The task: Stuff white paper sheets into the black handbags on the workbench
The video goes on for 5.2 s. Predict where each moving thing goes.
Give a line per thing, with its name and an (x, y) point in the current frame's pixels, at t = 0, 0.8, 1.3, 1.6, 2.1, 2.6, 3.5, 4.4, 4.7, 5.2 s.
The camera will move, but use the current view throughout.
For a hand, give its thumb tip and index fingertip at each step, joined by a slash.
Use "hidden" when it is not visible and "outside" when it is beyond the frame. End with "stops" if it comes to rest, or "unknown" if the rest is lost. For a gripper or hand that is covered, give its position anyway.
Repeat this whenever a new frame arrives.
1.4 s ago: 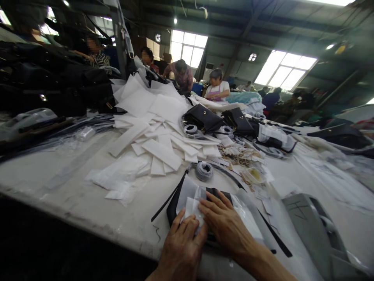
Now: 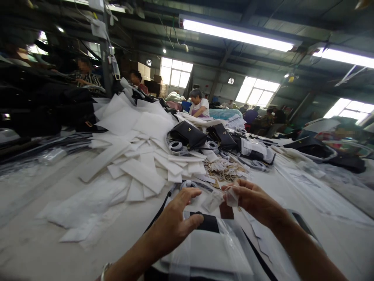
black handbag wrapped in white foam: (202, 250) (202, 250) (202, 250) (202, 250) (202, 250) (202, 250) (202, 250) (193, 237) (192, 235) (190, 234)
hang tag with string: (221, 203) (179, 188) (181, 187) (187, 190) (175, 203) (177, 197) (185, 208) (191, 208) stops
left hand: (198, 219)/(203, 195) (188, 172)/(185, 177) (189, 184)/(192, 176) (185, 194)/(194, 182) (195, 180)/(195, 181) (192, 172)/(190, 178) (199, 190)/(198, 202) (167, 203)/(172, 200) (168, 199)/(170, 199) (167, 200)/(171, 199)
right hand: (233, 186)/(236, 191) (195, 179)/(198, 173) (193, 174)/(194, 175) (204, 166)/(206, 170) (194, 173)/(197, 176) (199, 172)/(203, 175) (211, 165)/(208, 168) (177, 204)/(175, 204) stops

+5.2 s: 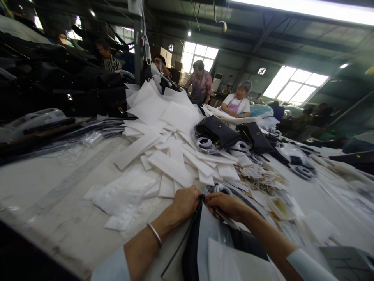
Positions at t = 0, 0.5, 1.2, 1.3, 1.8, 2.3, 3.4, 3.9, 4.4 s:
black handbag wrapped in white foam: (228, 248) (227, 243) (226, 244) (226, 244) (226, 244) (226, 244) (226, 244) (226, 244) (244, 270)
hang tag with string: (225, 218) (218, 210) (216, 207) (216, 206) (212, 192) (197, 197) (191, 190) (187, 222) hidden
left hand: (198, 201)/(201, 200) (197, 198)/(200, 197) (186, 199)/(190, 201) (189, 197)/(190, 198) (198, 180)/(195, 190) (202, 183)/(199, 191) (188, 182)/(185, 184) (203, 214)/(195, 210) (206, 198)/(192, 200)

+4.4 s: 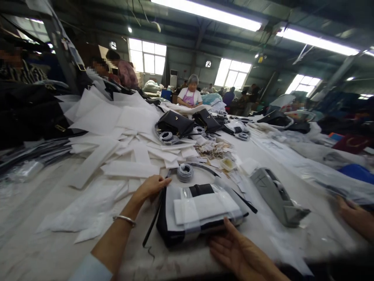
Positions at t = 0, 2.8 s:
black handbag wrapped in white foam: (202, 211) (254, 155)
left hand: (172, 179)/(162, 186) (183, 187)/(185, 187)
right hand: (227, 218)/(214, 227) (185, 165)/(181, 160)

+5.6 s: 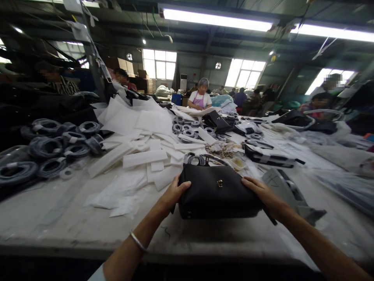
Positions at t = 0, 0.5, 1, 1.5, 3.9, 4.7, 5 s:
black handbag with gold clasp: (217, 192) (228, 215) (231, 211) (226, 206) hidden (214, 198) (217, 208)
white foam sheet: hidden hidden hidden hidden (153, 123) (201, 139) (224, 182)
white foam sheet: hidden hidden hidden hidden hidden (183, 130) (186, 168)
left hand: (189, 181)/(186, 173) (221, 235)/(219, 207) (227, 239)/(224, 207) (220, 223)/(227, 207) unknown
right hand: (243, 178)/(240, 178) (227, 204)/(223, 204) (227, 203)/(227, 204) (226, 202)/(229, 207) (155, 137)/(159, 134) (218, 145)/(209, 132) (255, 210)/(239, 204)

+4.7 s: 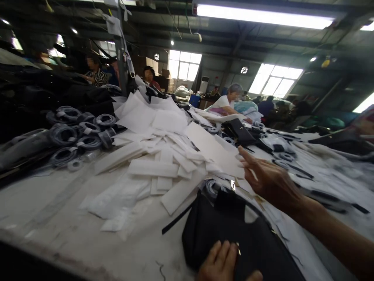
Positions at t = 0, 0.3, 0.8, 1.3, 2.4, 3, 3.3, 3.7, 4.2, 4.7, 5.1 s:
black handbag with gold clasp: (231, 242) (235, 265) (235, 262) (242, 258) (242, 258) (242, 258) (242, 258) (243, 255) (236, 238) (243, 255) (251, 263)
white foam sheet: (225, 158) (254, 233) (245, 247) (247, 246) (242, 249) (240, 255) (236, 250) (235, 250) (231, 239) (232, 246) (243, 259)
white foam sheet: (202, 140) (199, 193) (192, 191) (192, 183) (186, 184) stops
left hand: outside/(258, 272) outside/(266, 280) outside/(244, 277) (187, 207)/(185, 203) (241, 260)/(237, 259) (231, 240)/(230, 235) (229, 230)/(227, 216) (224, 217)/(220, 216) (220, 214)/(218, 210) (207, 209)/(214, 205) (225, 241)/(241, 254)
right hand: (248, 171)/(239, 151) outside/(275, 277) outside/(229, 259) outside/(235, 265) (236, 234)/(232, 241) (236, 231)/(233, 230) (232, 226)/(226, 217) (232, 217)/(234, 225) (234, 214)/(239, 196) (237, 216)/(242, 227) (231, 227)/(236, 220)

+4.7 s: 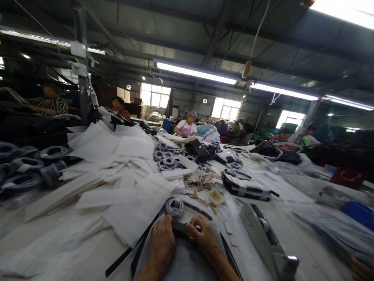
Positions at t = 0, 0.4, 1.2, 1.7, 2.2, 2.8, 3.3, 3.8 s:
black handbag with gold clasp: (184, 254) (186, 256) (185, 258) (187, 259) (186, 258) (188, 257) (186, 262) (185, 259)
left hand: (165, 228)/(172, 222) (175, 251)/(187, 257) outside/(195, 268) outside/(194, 272) outside/(190, 276) outside/(192, 280) outside/(193, 272) outside/(178, 268)
right hand: (187, 223)/(192, 234) (184, 237)/(189, 230) (185, 236)/(188, 230) (190, 261)/(183, 261) (189, 261)/(182, 266) (188, 268)/(181, 267) (192, 280)/(186, 262) (213, 277)/(186, 263)

